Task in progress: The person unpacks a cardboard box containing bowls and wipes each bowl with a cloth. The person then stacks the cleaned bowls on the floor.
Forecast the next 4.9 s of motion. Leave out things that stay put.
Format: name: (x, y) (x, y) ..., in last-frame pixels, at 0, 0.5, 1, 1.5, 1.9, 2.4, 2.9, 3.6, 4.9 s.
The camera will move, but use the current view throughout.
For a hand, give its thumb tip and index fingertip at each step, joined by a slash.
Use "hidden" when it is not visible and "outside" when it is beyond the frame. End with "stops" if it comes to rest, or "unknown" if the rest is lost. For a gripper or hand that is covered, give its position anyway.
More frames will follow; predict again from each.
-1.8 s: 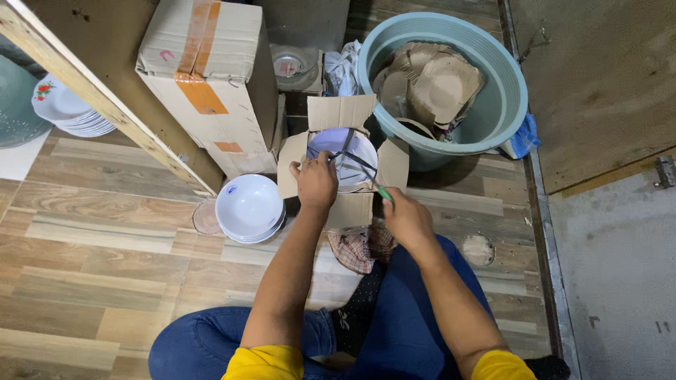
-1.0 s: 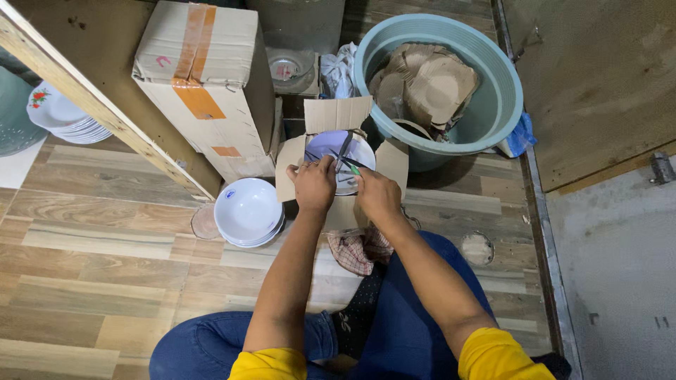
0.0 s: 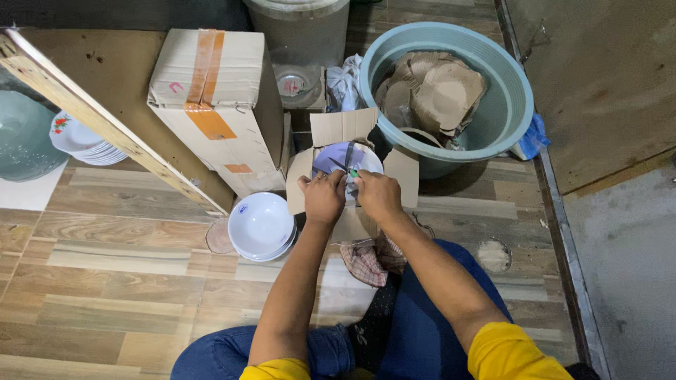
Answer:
green-handled knife: (351, 171) (356, 165) (371, 134) (409, 201) (393, 235) (383, 245) stops
black packing straps: (346, 165) (344, 165) (346, 164) (312, 205) (301, 222) (344, 204) stops
left hand: (345, 178)/(343, 177) (345, 177)/(342, 178) (348, 177)/(340, 174) (295, 203)/(287, 198) (294, 220)/(273, 222) (321, 210)/(307, 193) (315, 185)/(315, 179) (314, 190)/(315, 185) (313, 186)/(314, 186)
right hand: (357, 180)/(360, 174) (368, 173)/(368, 175) (371, 160)/(382, 151) (393, 209)/(404, 207) (401, 233)/(395, 217) (404, 170)/(400, 168) (376, 164)/(377, 158) (375, 169)/(378, 160) (372, 165)/(374, 154)

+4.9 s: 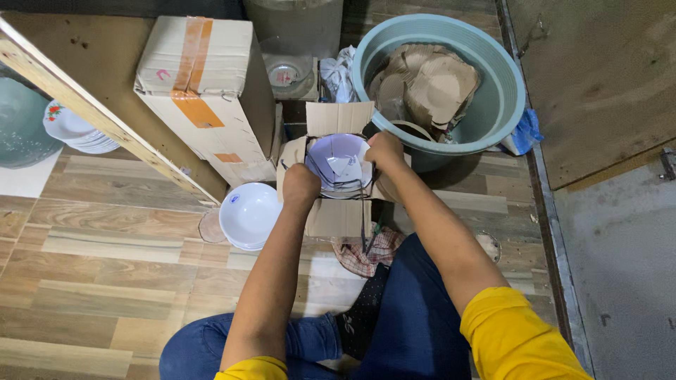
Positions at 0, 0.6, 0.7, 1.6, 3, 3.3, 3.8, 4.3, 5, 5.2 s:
black packing straps: (336, 196) (331, 195) (331, 195) (322, 191) (340, 152) stops
broken purple and white bowl on cardboard liner: (339, 164) (342, 165) (342, 163) (341, 161) (349, 162) (360, 166) (377, 167) (420, 156) (502, 210) (485, 212)
left hand: (308, 176)/(310, 176) (316, 194)/(314, 196) (316, 195)/(314, 196) (315, 190)/(318, 188) (323, 178)/(315, 185) (335, 178)/(328, 186) (345, 180)/(333, 171) (379, 172)/(379, 157) (467, 219)/(464, 202) (454, 223)/(452, 205)
right hand: (368, 156)/(371, 145) (367, 159)/(371, 139) (370, 159)/(374, 145) (366, 154)/(370, 150) (374, 153)/(379, 146) (384, 157)/(389, 150) (405, 160)/(407, 154) (451, 152)/(454, 147) (525, 212)/(525, 209) (505, 214)/(507, 212)

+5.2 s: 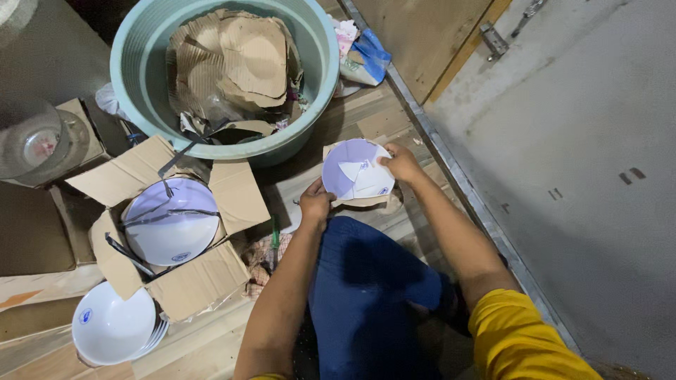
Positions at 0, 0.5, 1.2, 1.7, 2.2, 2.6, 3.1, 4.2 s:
purple and white bowl: (171, 221) (171, 221) (171, 221) (171, 221) (171, 221) (177, 216) (183, 214) (130, 277)
left hand: (334, 198)/(326, 178) (334, 192)/(325, 176) (333, 198)/(324, 191) (265, 207)/(259, 187) (155, 269)/(156, 262) (157, 268)/(129, 248) (156, 267)/(127, 246) (81, 327)/(60, 305)
right hand: (379, 160)/(380, 156) (368, 157)/(370, 155) (376, 155)/(380, 148) (306, 141)/(308, 132) (200, 201)/(199, 197) (198, 196)/(200, 192) (199, 190)/(194, 175) (93, 278)/(66, 270)

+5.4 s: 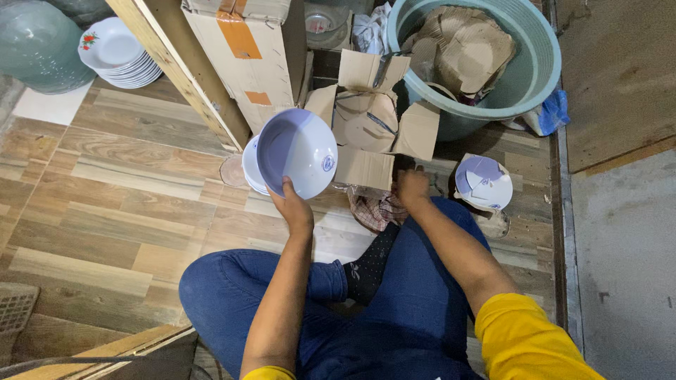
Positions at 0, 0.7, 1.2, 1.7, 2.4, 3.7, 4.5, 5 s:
purple and white bowl: (297, 153) (297, 177) (319, 177) (309, 189) (315, 183) (322, 195) (342, 209) (322, 194)
pink checkered cloth: (378, 207) (364, 225) (326, 166) (343, 194) (339, 216) (339, 193) (355, 191) (364, 179)
left hand: (285, 178)/(275, 169) (264, 197)/(267, 182) (291, 188)/(286, 166) (269, 195)/(277, 175) (271, 181)/(285, 172) (303, 195)/(314, 190) (345, 250)/(324, 242) (299, 209)/(288, 194)
right hand: (397, 187)/(403, 180) (371, 222)/(364, 210) (304, 189)/(316, 152) (343, 208)/(325, 200) (323, 246)/(309, 202) (301, 215)/(311, 189) (358, 182)/(339, 185) (351, 181)/(351, 168)

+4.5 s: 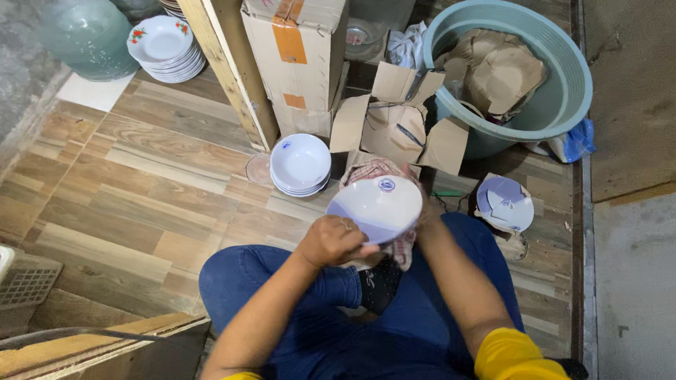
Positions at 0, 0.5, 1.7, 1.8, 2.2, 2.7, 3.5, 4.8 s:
purple and white bowl: (375, 209) (353, 194) (256, 188) (242, 183) (237, 172) (237, 182) (232, 183) (232, 183)
pink checkered cloth: (382, 195) (392, 185) (371, 212) (367, 224) stops
left hand: (376, 248)/(355, 239) (330, 206)/(319, 190) (231, 207)/(237, 197) (219, 205)/(227, 195) (225, 192)/(227, 191) (233, 207)/(224, 197) (242, 181)/(202, 174) (385, 134)/(366, 100)
right hand: (391, 186)/(371, 187) (382, 185)/(382, 172) (334, 226)/(325, 197) (311, 233)/(308, 191) (257, 187)/(261, 177) (262, 189)/(262, 183) (329, 150)/(329, 143) (419, 127)/(421, 122)

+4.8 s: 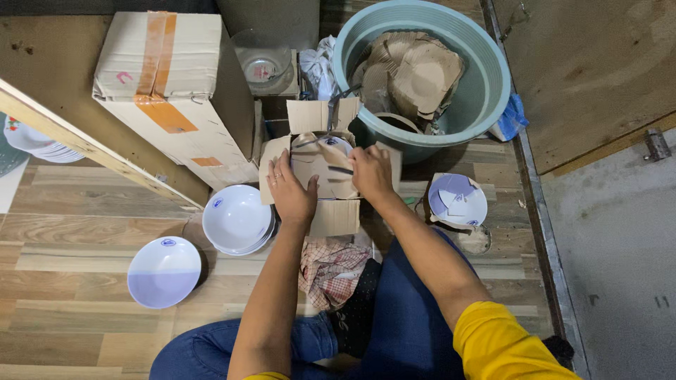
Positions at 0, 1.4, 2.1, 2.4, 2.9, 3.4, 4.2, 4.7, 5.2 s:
black packing straps: (332, 137) (337, 172) (333, 165) stops
pink checkered cloth: (334, 270) (334, 270) (334, 270) (334, 270) (334, 270) (334, 270) (301, 284) (290, 287) (281, 259)
brown cardboard liner: (322, 169) (429, 81) stops
purple and white bowl: (334, 146) (334, 146) (338, 158) (338, 158) (350, 146) (278, 200) (230, 298) (238, 306) (214, 331)
left hand: (317, 179)/(284, 151) (313, 168)/(306, 168) (314, 173)/(316, 150) (310, 175)/(309, 147) (307, 178)/(278, 159) (267, 213)/(263, 197) (225, 299)/(220, 280) (225, 294)/(239, 270) (217, 299)/(216, 270)
right hand: (351, 161)/(351, 157) (389, 143)/(387, 136) (354, 153)/(357, 147) (351, 147)/(356, 139) (380, 126)/(381, 109) (356, 190)/(357, 191) (307, 285)/(304, 278) (260, 305)/(241, 283) (257, 281)/(232, 251)

